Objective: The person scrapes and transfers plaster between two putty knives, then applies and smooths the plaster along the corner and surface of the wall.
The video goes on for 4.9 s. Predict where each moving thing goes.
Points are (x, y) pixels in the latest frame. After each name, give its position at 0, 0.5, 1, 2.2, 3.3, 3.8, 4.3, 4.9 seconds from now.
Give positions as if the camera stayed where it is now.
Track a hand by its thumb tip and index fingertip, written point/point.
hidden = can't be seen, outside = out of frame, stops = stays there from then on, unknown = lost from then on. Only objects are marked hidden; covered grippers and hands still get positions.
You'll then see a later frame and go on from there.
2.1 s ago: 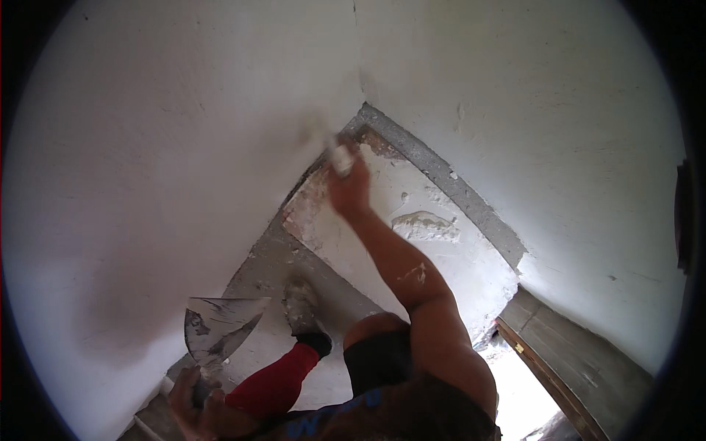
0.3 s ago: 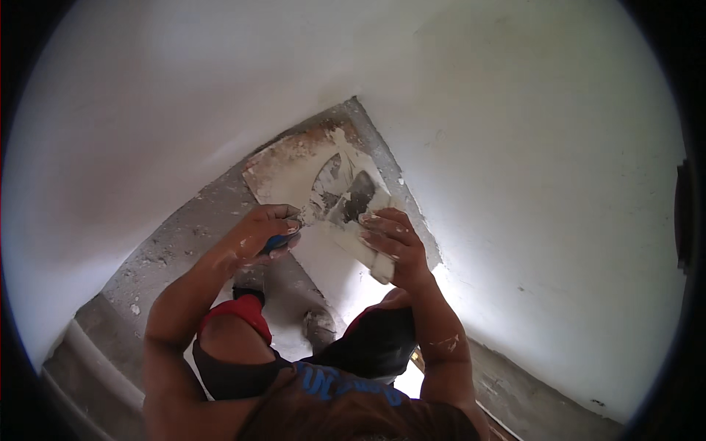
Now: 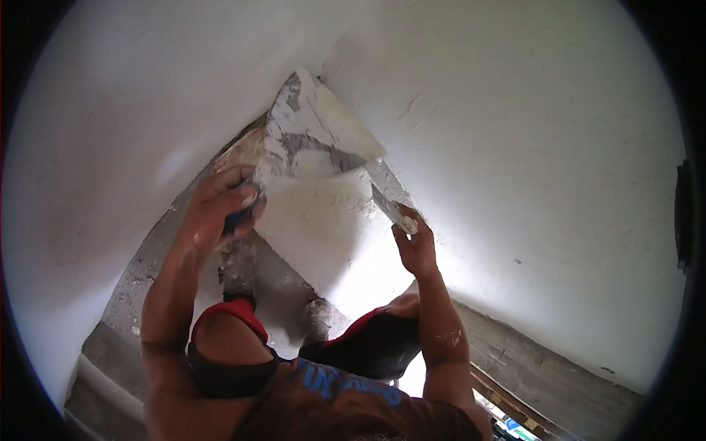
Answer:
wide putty knife with blue handle: (296, 149) (321, 106) (360, 212) (300, 234) (319, 101) (347, 71) (362, 45) (321, 95)
rectangular plaster scraper: (392, 207) (406, 231) (399, 221) (354, 231) (393, 224) (404, 235) (408, 223) (407, 225)
left hand: (252, 190)/(264, 180) (300, 128)/(299, 132) (312, 225)/(334, 206) (258, 241)/(274, 237) (310, 105)/(305, 113) (344, 55)/(339, 64) (328, 37)/(308, 48) (311, 90)/(307, 97)
right hand: (394, 230)/(394, 211) (416, 241)/(418, 231) (425, 215)/(407, 199) (362, 268)/(355, 255) (405, 242)/(400, 223) (418, 255)/(414, 233) (418, 243)/(417, 225) (422, 247)/(422, 233)

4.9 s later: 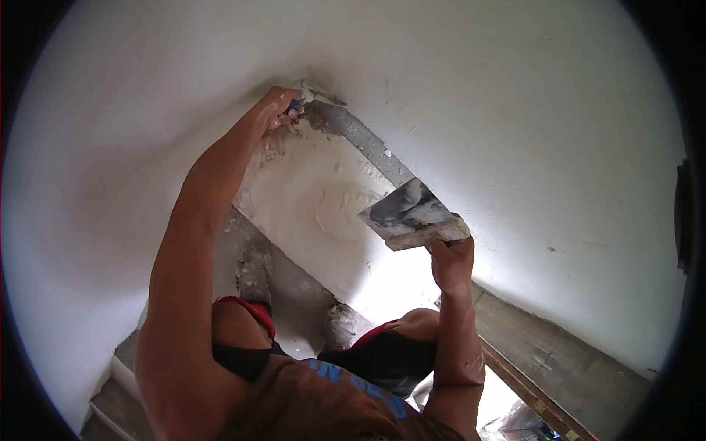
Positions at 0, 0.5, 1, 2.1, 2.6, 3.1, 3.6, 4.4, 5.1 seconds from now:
wide putty knife with blue handle: (312, 96) (320, 85) (245, 230) (121, 294) (127, 306) (129, 283) (120, 285) (127, 318) (144, 287)
rectangular plaster scraper: (410, 216) (389, 201) (323, 212) (255, 85) (294, 17) (235, 102) (196, 93) (288, 132) (266, 83)
left hand: (301, 93)/(299, 100) (276, 138)/(272, 121) (195, 286)/(205, 254) (160, 368)/(126, 331) (168, 379)/(133, 343) (165, 368)/(130, 328) (168, 372)/(131, 333) (166, 383)/(132, 352) (173, 372)/(139, 335)
right hand: (430, 239)/(429, 223) (417, 205)/(410, 189) (348, 208)/(321, 192) (244, 108)/(260, 65) (272, 51)/(306, 10) (234, 119)/(246, 68) (205, 126)/(212, 69) (298, 121)/(298, 118) (252, 103)/(259, 66)

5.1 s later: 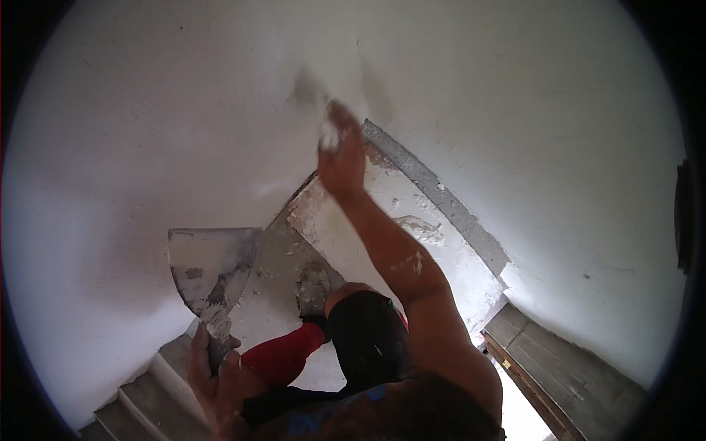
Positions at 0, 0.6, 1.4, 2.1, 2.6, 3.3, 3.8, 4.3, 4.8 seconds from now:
wide putty knife with blue handle: (214, 286) (200, 262) (202, 246) (208, 239) (218, 244) (216, 242) (222, 242) (225, 241) (227, 249)
rectangular plaster scraper: (328, 123) (337, 51) (239, 124) (428, 270) (384, 143) (284, 0) outside hidden (262, 220)
left hand: (226, 358)/(201, 324) (217, 335)/(194, 301) (212, 320)/(192, 289) (215, 317)/(191, 287) (225, 315)/(210, 281) (216, 309)/(201, 277) (227, 312)/(213, 277) (227, 306)/(210, 270) (209, 305)/(221, 281)
right hand: (317, 141)/(321, 109) (320, 93)/(342, 58) (267, 162)/(244, 115) (416, 285)/(406, 269) (397, 166)/(398, 144) (270, 49)/(295, 3) outside unknown

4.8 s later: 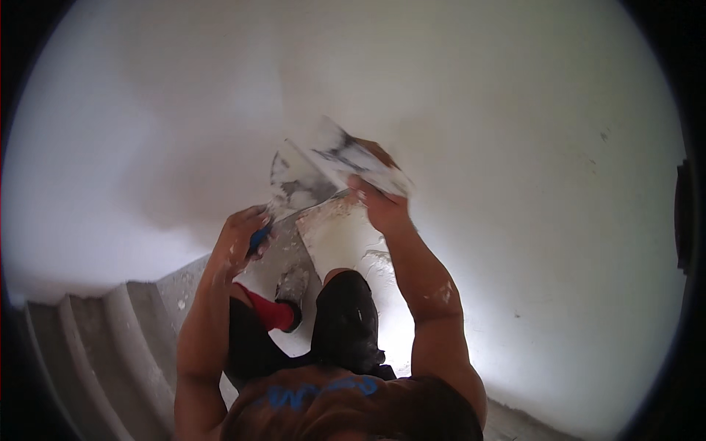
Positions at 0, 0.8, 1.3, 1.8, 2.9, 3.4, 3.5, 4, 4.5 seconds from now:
wide putty knife with blue handle: (292, 190) (277, 193) (278, 221) (264, 217) (276, 214) (284, 225) (291, 215) (337, 214) (396, 66)
rectangular plaster scraper: (359, 160) (377, 249) (377, 223) (386, 269) (381, 267) (392, 308) (391, 321) (441, 301) hidden
left hand: (263, 216)/(269, 212) (251, 231)/(257, 219) (252, 263)/(242, 243) (240, 256)/(229, 237) (246, 247)/(238, 234) (261, 250)/(259, 243) (268, 242)/(267, 234) (302, 233)/(308, 234) (281, 66)/(296, 109)
right hand: (343, 184)/(342, 148) (385, 261)/(385, 250) (380, 237)/(383, 233) (395, 278)/(389, 267) (390, 274)/(389, 265) (389, 312)/(393, 300) (388, 324)/(389, 311) (450, 315)/(450, 307) unknown

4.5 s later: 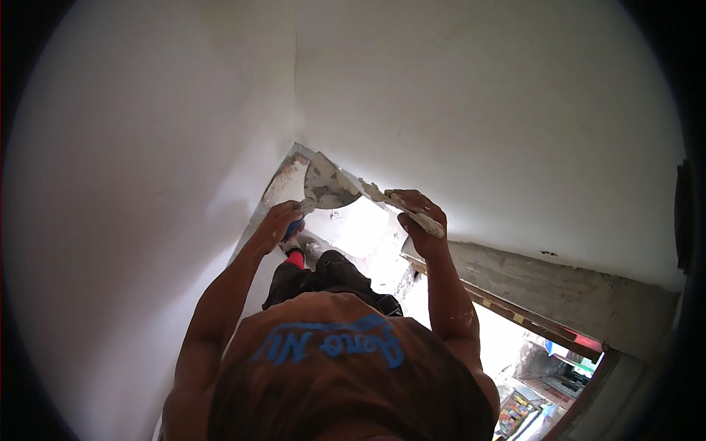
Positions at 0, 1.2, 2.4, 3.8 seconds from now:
wide putty knife with blue handle: (322, 190) (323, 163) (244, 209) (241, 187)
rectangular plaster scraper: (399, 205) (367, 185) hidden (297, 158)
left hand: (299, 213)/(304, 215) (304, 210)/(300, 182) (251, 248)/(238, 232) (222, 226)/(235, 215)
right hand: (398, 217)/(394, 199) (389, 178)/(380, 174) unknown

